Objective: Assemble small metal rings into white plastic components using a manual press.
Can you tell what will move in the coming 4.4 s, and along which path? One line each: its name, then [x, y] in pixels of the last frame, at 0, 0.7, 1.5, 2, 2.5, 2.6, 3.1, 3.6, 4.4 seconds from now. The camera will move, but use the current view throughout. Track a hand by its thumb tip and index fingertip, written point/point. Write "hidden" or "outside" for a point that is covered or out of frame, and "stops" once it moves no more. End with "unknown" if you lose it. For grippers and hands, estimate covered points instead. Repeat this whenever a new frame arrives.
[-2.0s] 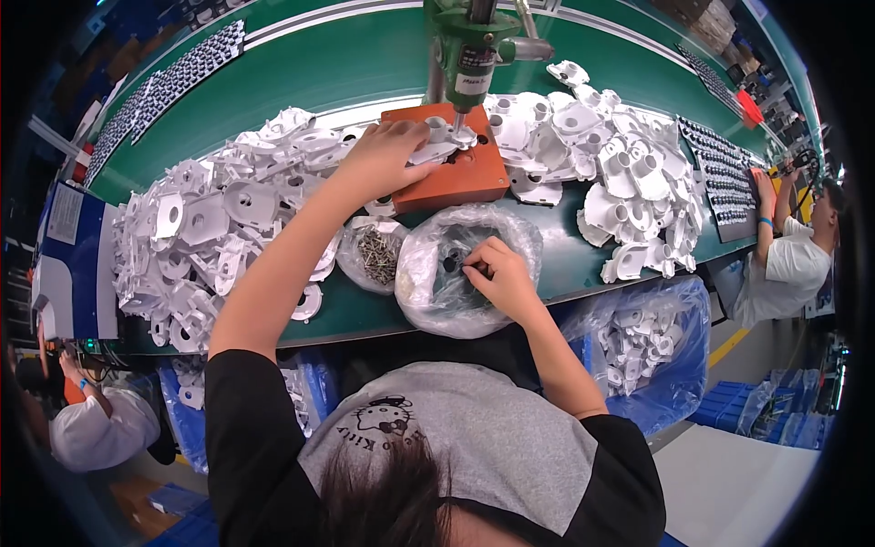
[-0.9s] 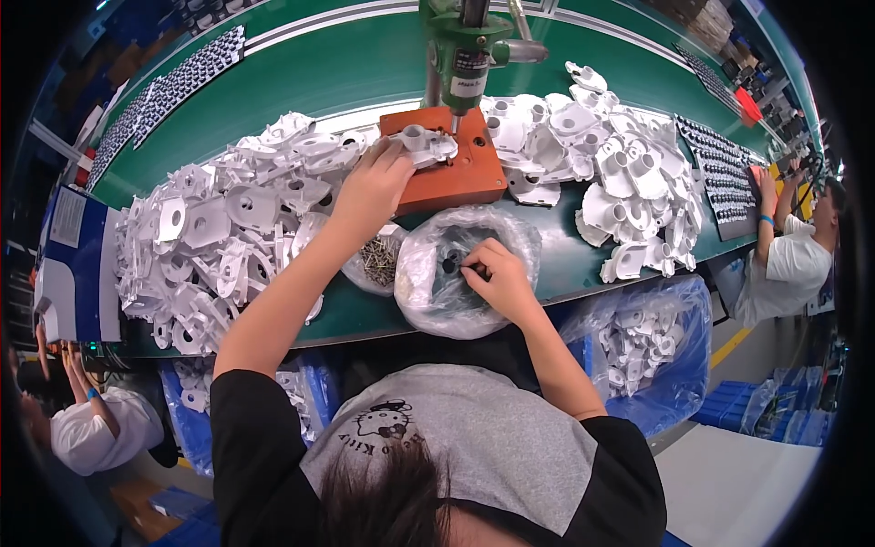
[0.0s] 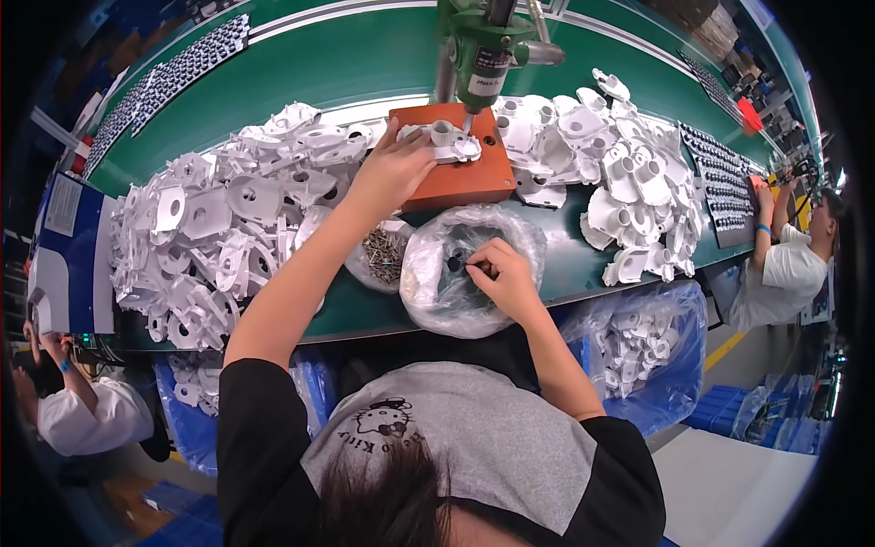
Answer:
small black ring: [484, 267] [477, 210] [465, 137] stops
left hand: [427, 164]/[427, 155] [455, 188]/[435, 156] [438, 168]/[434, 158] stops
right hand: [470, 268]/[472, 261] [489, 142]/[488, 138] [472, 139]/[473, 136] [462, 154]/[465, 147] [384, 263]/[381, 253] [382, 260]/[379, 251] [380, 259]/[379, 251] [382, 264]/[376, 250] [473, 177]/[468, 175]

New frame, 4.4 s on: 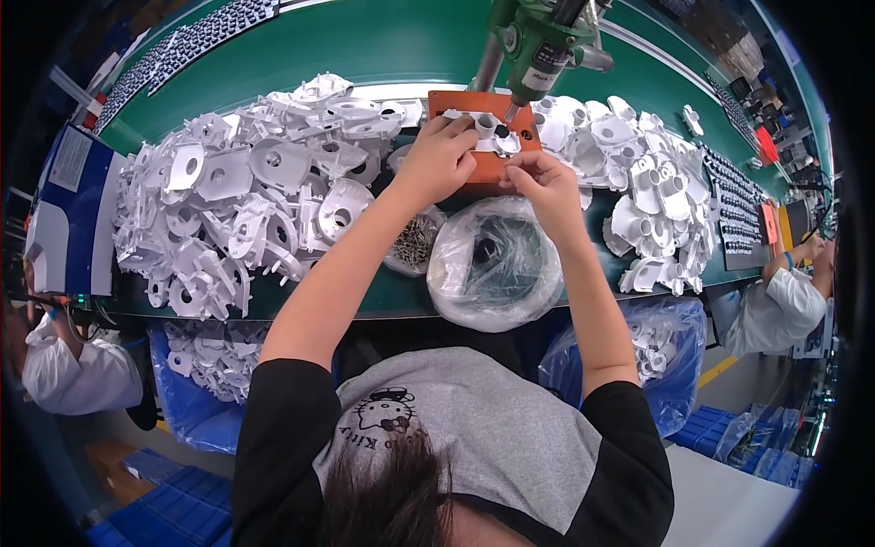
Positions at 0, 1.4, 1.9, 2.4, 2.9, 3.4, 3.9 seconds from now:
white plastic housing with tube socket: [484, 133] [487, 132] [485, 127] [477, 121] [468, 122] [484, 101] [519, 98]
press lever with red knob: [596, 26] [596, 26] [596, 26] [596, 26] [596, 26] [604, 1] [694, 71]
small metal rivet: [503, 161] [520, 183] [507, 125] [501, 128] [500, 130] [500, 130] hidden
right hand: [510, 168]/[505, 166] [526, 187]/[522, 179] [511, 124]/[516, 121] [507, 142]/[506, 127] [598, 104]/[585, 94] outside [777, 179]/[767, 143]

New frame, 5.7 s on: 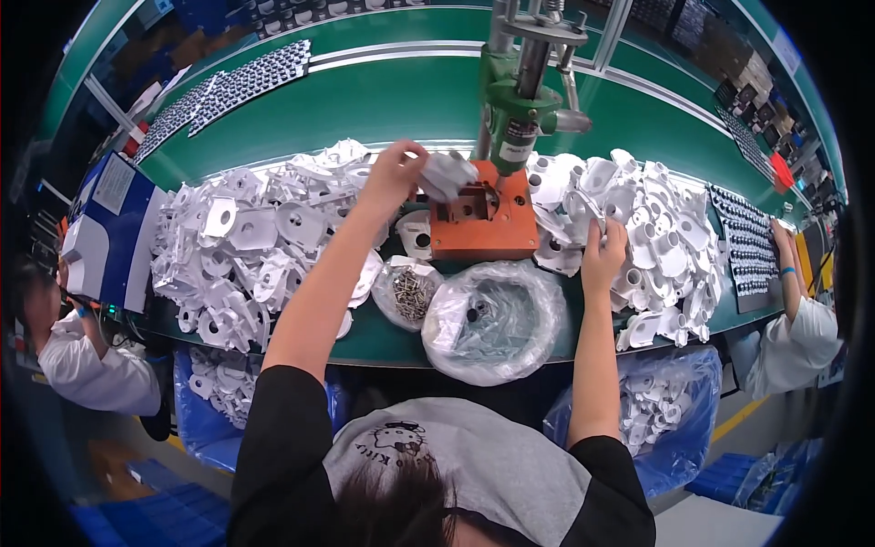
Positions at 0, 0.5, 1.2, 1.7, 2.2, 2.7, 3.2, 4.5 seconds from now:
white plastic housing with tube socket: [446, 175] [405, 143] stops
white plastic housing with tube socket: [591, 211] [607, 213] [610, 240] [597, 235] [576, 252] [573, 262] [507, 274] [470, 283]
flat white plastic plate: [416, 232] [416, 232] [417, 235] [418, 237] [417, 236] [410, 234] [446, 278] [441, 297]
left hand: [422, 158]/[423, 157] [427, 212]/[427, 193] [413, 236]/[417, 221] [404, 231]/[407, 221] [401, 237]/[401, 229] [401, 215]/[399, 204] [435, 250]/[439, 261] [436, 274]/[453, 278]
right hand: [594, 223]/[602, 217] [625, 228]/[624, 220] [624, 257]/[611, 233] [614, 268]/[604, 232] [589, 261]/[588, 240] [586, 264]/[577, 237] [502, 280]/[524, 245] [461, 293]/[486, 257]

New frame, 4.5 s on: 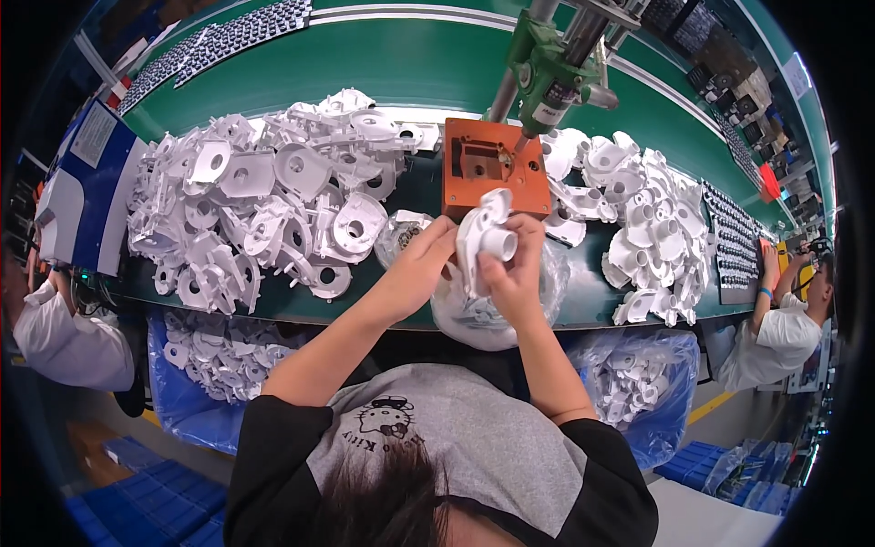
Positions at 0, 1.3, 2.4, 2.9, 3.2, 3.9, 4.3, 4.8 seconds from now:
white plastic housing with tube socket: [487, 242] [513, 171] [480, 155] stops
left hand: [454, 230]/[468, 236] [502, 196]/[508, 188] [471, 180]/[474, 171] [473, 178]/[471, 170] [473, 186]/[475, 175] [474, 180]/[474, 164] [477, 182]/[474, 166] [477, 180]/[471, 157]
right hand: [477, 252]/[504, 217] [473, 273]/[476, 266] stops

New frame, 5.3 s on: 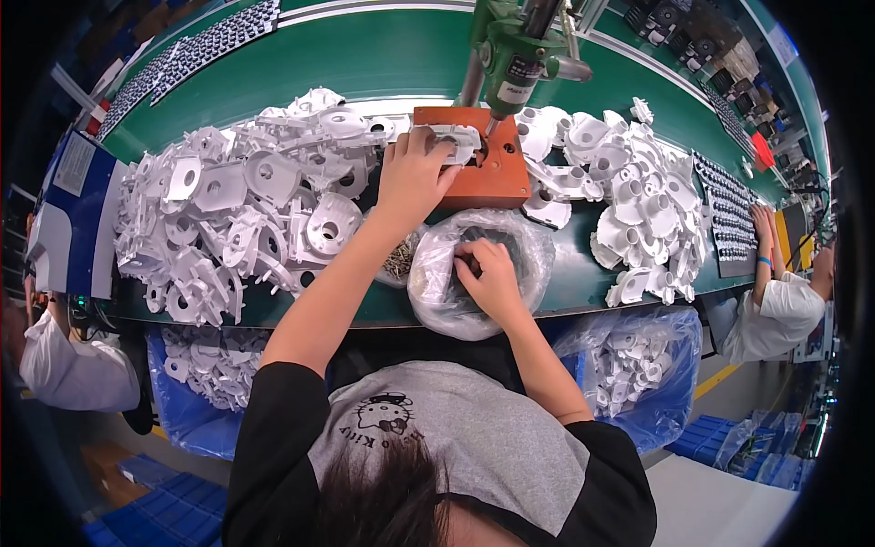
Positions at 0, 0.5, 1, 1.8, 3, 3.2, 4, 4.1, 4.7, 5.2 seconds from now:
left hand: [452, 168]/[447, 145] [452, 169]/[446, 146] [453, 172]/[445, 149] [454, 167]/[442, 145] [454, 168]/[446, 149] [453, 169]/[446, 150] [445, 167]/[441, 149] [440, 169]/[439, 149] [433, 162]/[436, 134] [426, 125]/[432, 111]

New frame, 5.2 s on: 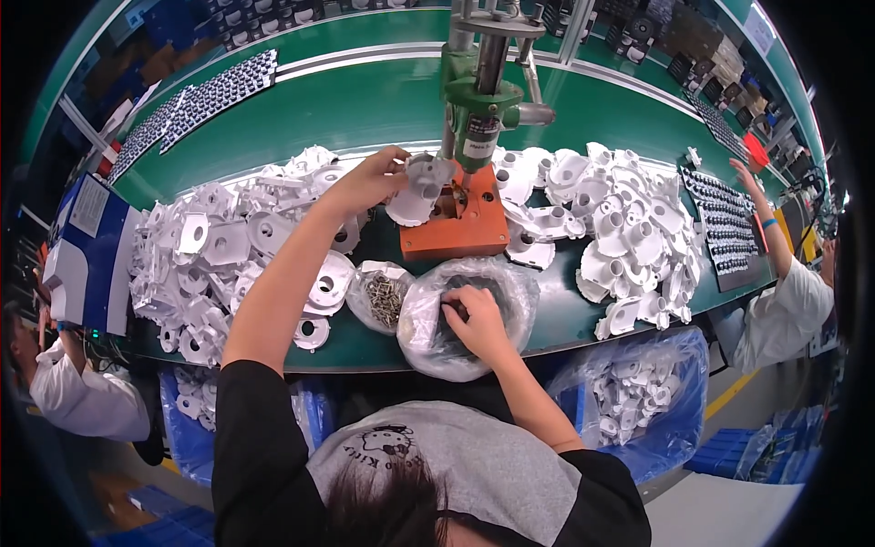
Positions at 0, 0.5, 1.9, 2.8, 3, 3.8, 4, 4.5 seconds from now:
white plastic housing with tube socket: [420, 187] [429, 197] [442, 198] [449, 197] [447, 198] [446, 198] [434, 201] [445, 197]
small black ring: [453, 304] hidden [469, 191] [461, 199] stops
small metal rivet: hidden hidden hidden hidden hidden hidden [428, 251] [473, 188]
left hand: [408, 183]/[414, 168] [432, 173]/[435, 176] [457, 251]/[446, 211] [439, 210]/[434, 212] [438, 213]/[433, 215] [435, 220]/[434, 213] [434, 229]/[427, 215] [453, 249]/[443, 211]

